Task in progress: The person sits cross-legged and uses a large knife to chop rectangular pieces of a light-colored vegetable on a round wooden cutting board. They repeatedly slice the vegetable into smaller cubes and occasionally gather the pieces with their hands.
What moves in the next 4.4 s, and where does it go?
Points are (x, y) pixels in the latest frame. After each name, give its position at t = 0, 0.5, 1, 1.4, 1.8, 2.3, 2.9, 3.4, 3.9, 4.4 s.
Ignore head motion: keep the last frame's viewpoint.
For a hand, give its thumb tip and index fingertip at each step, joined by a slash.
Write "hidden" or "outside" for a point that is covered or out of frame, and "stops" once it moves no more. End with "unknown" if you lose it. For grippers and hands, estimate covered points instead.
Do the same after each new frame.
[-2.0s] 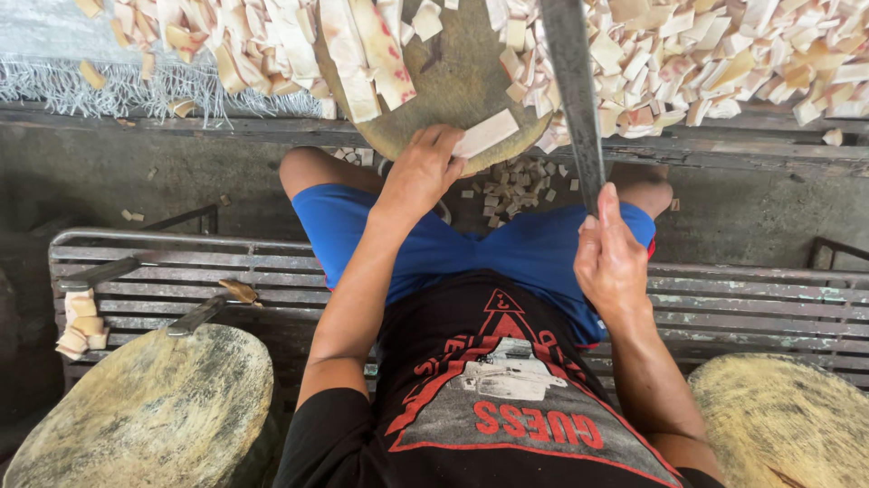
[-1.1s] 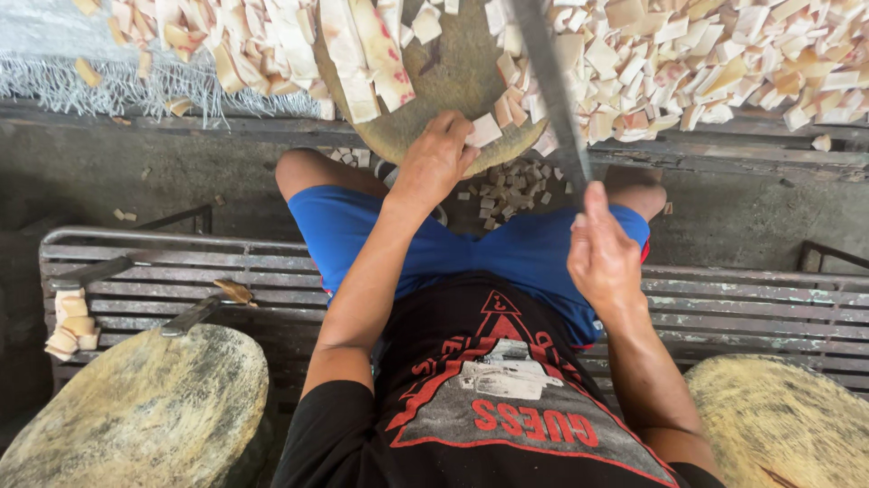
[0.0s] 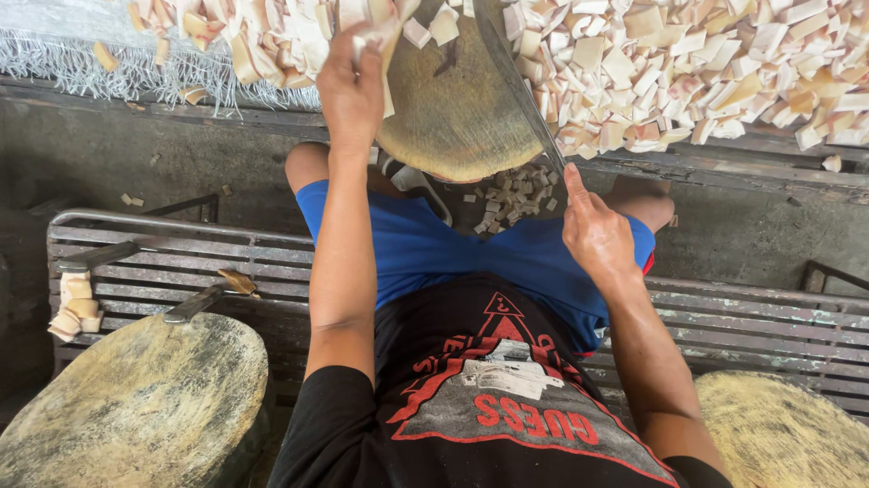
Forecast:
large machete knife: (527, 102) (551, 105) (557, 121) (532, 130) (512, 131) (513, 128) (545, 134) (529, 134) (496, 179) (517, 110)
pale strip with red marks: (377, 30) (389, 29) (477, 149) (475, 152) (480, 151) (483, 149) (490, 140) (491, 135) (491, 135) hidden
pale rectangular strip: hidden hidden (434, 59) (434, 59) (434, 59) (434, 59) (434, 59) (434, 59) (425, 37) (433, 48)
left hand: (369, 47)/(368, 23) (384, 44)/(361, 16) (454, 180)/(443, 144) (446, 189)/(444, 151) (457, 179)/(455, 148) (468, 174)/(463, 147) (481, 167)/(467, 140) (418, 134)/(396, 112) (433, 76)/(402, 26) (439, 76)/(431, 55)
right hand: (572, 207)/(572, 166) (582, 213)/(594, 175) (585, 238)/(600, 196) (572, 239)/(575, 195) (559, 243)/(559, 198) (562, 235)/(563, 193) (571, 248)/(584, 212) (561, 241)/(570, 200) (559, 285)/(557, 246) (567, 215)/(567, 174)

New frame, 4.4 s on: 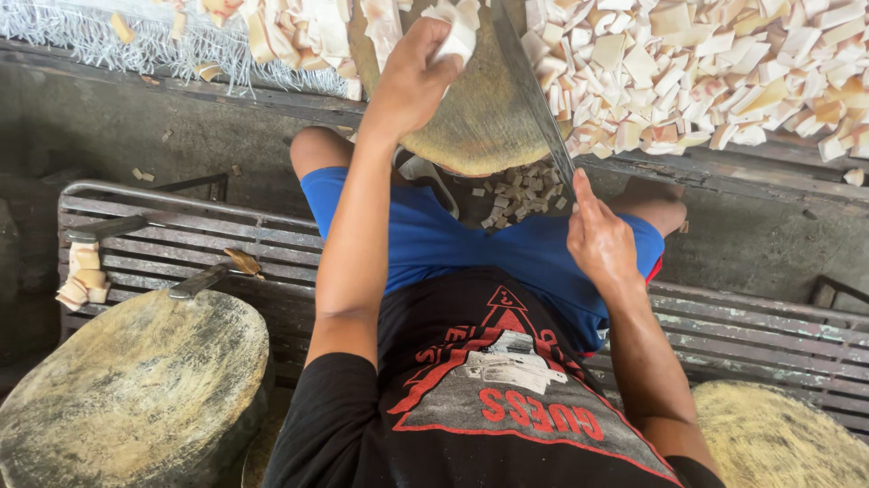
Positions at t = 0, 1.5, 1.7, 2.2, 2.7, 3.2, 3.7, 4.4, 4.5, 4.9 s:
large machete knife: (535, 103) (546, 114) (501, 130) (497, 130) (494, 140) (507, 150) outside (515, 30) stops
pale rectangular strip: (455, 33) (473, 135) (473, 134) (475, 132) (480, 119) (480, 119) hidden hidden hidden hidden
long pale strip: (382, 24) (382, 24) (382, 24) (382, 24) (382, 24) (391, 30) outside (444, 16) stops
heap of chopped pale cubes: (625, 88) (625, 88) (625, 88) (625, 88) (625, 88) (625, 88) (625, 88) (625, 88) (625, 88) (719, 64)
left hand: (458, 63)/(452, 41) (457, 160)/(453, 136) (458, 158)/(454, 137) (473, 153)/(466, 133) (468, 159)/(450, 125) (412, 83)/(393, 40) (395, 70)/(393, 35) (576, 120)/(583, 44) (594, 124)/(623, 28) (615, 86)/outside
right hand: (578, 213)/(581, 171) (574, 226)/(583, 188) (555, 225)/(553, 184) (547, 233)/(544, 190) (547, 237)/(543, 193) (570, 238)/(562, 197) (684, 53)/outside (590, 105)/(633, 66) (619, 124)/(702, 96) (631, 116)/(732, 76)

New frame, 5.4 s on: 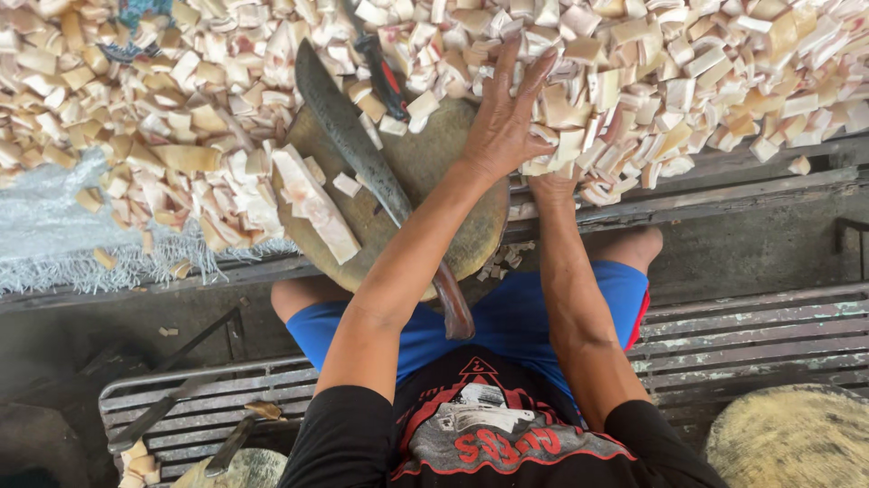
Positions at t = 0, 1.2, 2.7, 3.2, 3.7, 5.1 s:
large machete knife: (387, 190) (387, 190) (387, 190) (387, 190) (409, 189) (569, 202)
long pale strip: (316, 203) (316, 203) (316, 203) (316, 203) (304, 188) (443, 231)
heap of chopped pale cubes: (577, 108) (683, 67) (763, 55) (701, 81) stops
left hand: (555, 149)/(549, 50) (646, 37)/outside unknown
right hand: (515, 117)/(618, 81) outside outside (510, 188)/(517, 165) (442, 265)/(456, 227) (564, 293)/(576, 273)

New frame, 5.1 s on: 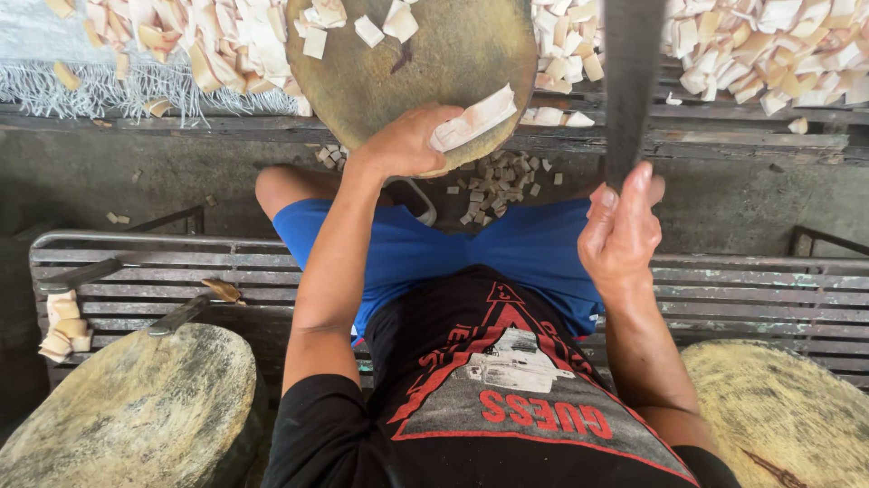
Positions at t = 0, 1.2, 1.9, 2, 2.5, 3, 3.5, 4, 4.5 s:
large machete knife: (627, 102) (515, 103) (608, 109) (558, 103) (590, 113) (516, 113) (486, 134) (465, 163) (454, 78)
long pale strip: (472, 119) (472, 125) (466, 124) (467, 121) (467, 119) (464, 121) (454, 132) (454, 132) hidden
left hand: (440, 160)/(458, 112) (453, 162)/(462, 103) (441, 155)/(438, 118) (441, 153)/(439, 117) (447, 148)/(443, 116) (453, 143)/(445, 116) (451, 156)/(430, 116) (406, 141)/(391, 114) (332, 76)/(305, 41)
right hand: (599, 194)/(630, 164) (562, 197)/(567, 153) (591, 198)/(615, 165) (563, 201)/(569, 163) (569, 202)/(580, 170) (553, 210)/(555, 176) (543, 222)/(540, 185) (545, 233)/(533, 195) (490, 140)/(496, 93)

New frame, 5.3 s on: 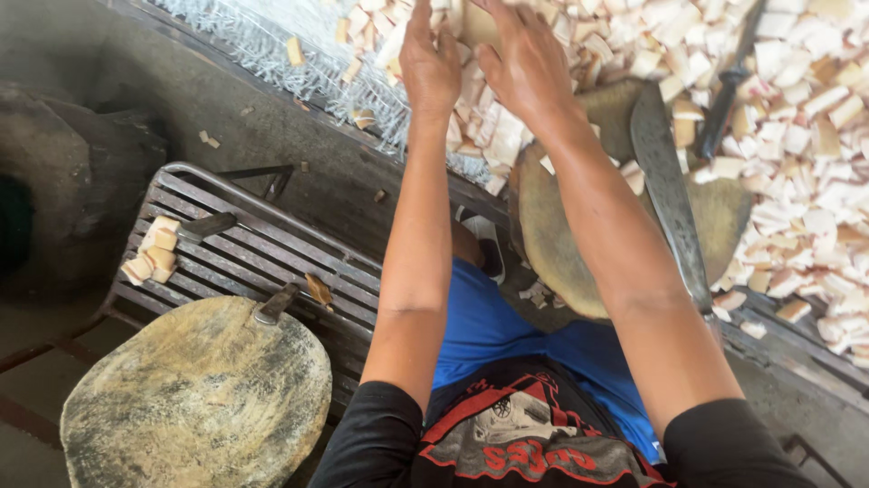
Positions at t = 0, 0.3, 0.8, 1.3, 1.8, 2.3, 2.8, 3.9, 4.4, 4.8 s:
large machete knife: (676, 230) (676, 230) (676, 230) (676, 230) (676, 230) (732, 282) (758, 332) (810, 376) (843, 406) (764, 382)
narrow pale strip: hidden hidden hidden hidden (571, 72) (608, 183) (652, 202) (720, 350) (715, 348) (707, 351)
curved tan-skinned strip: hidden hidden hidden hidden (653, 93) (635, 248) stops
bunch of curled tan strips: hidden hidden (491, 2) (500, 3) (599, 65) (598, 221) stops
left hand: (452, 27)/outside (469, 14)/outside (464, 22)/outside (477, 8)/outside (552, 49)/(559, 28) (601, 183)/(599, 163) (673, 205)/(675, 182) (671, 358)/(695, 336) (664, 344)/(692, 340) (671, 348)/(692, 343)
right hand: (484, 56)/(498, 9) (469, 22)/outside outside outside (639, 113)/(664, 66) (713, 317)/(760, 299) (739, 389)/(747, 370) (762, 445)/(805, 426) (779, 462)/(826, 450) (737, 445)/(772, 427)

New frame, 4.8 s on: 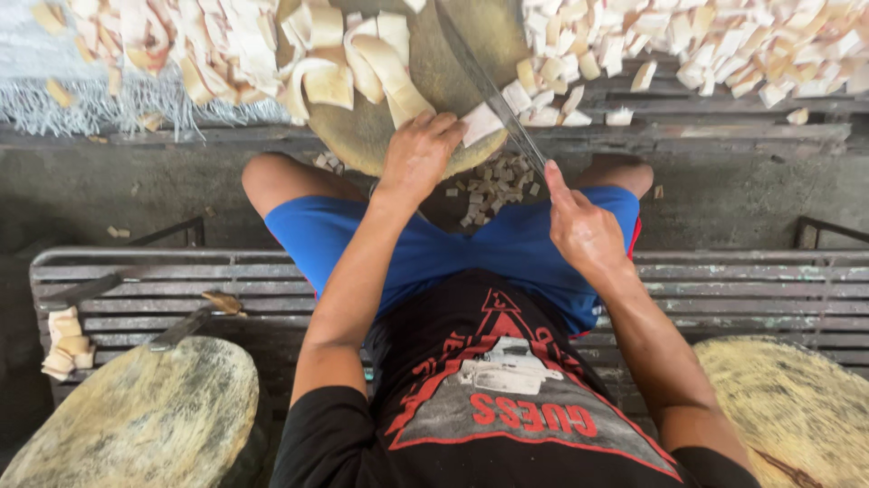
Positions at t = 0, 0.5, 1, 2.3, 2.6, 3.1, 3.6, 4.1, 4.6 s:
large machete knife: (501, 108) (496, 121) (504, 122) (538, 72) (539, 72) (566, 63) (554, 63) (595, 64) (578, 71)
curved tan-skinned strip: (392, 80) (392, 80) (374, 60) (492, 92) (491, 100) (483, 97) (488, 110) (472, 120) (489, 112)
pale pink-tinged strip: (394, 34) (394, 34) (401, 38) (483, 74) (477, 64) (408, 51) stops
left hand: (451, 142)/(463, 124) (450, 135)/(454, 126) (383, 103)/(360, 69) (473, 107)/(457, 86) (462, 81)/(445, 79) (462, 133)/(442, 87) (472, 132)/(467, 106) (449, 156)/(435, 122) (464, 139)/(459, 117)
right hand: (561, 197)/(559, 154) (554, 212)/(552, 171) (566, 216)/(567, 177) (569, 190)/(576, 141) (569, 194)/(577, 146) (583, 186)/(602, 138) (578, 187)/(590, 141) (592, 186)/(613, 141) (578, 194)/(594, 147)

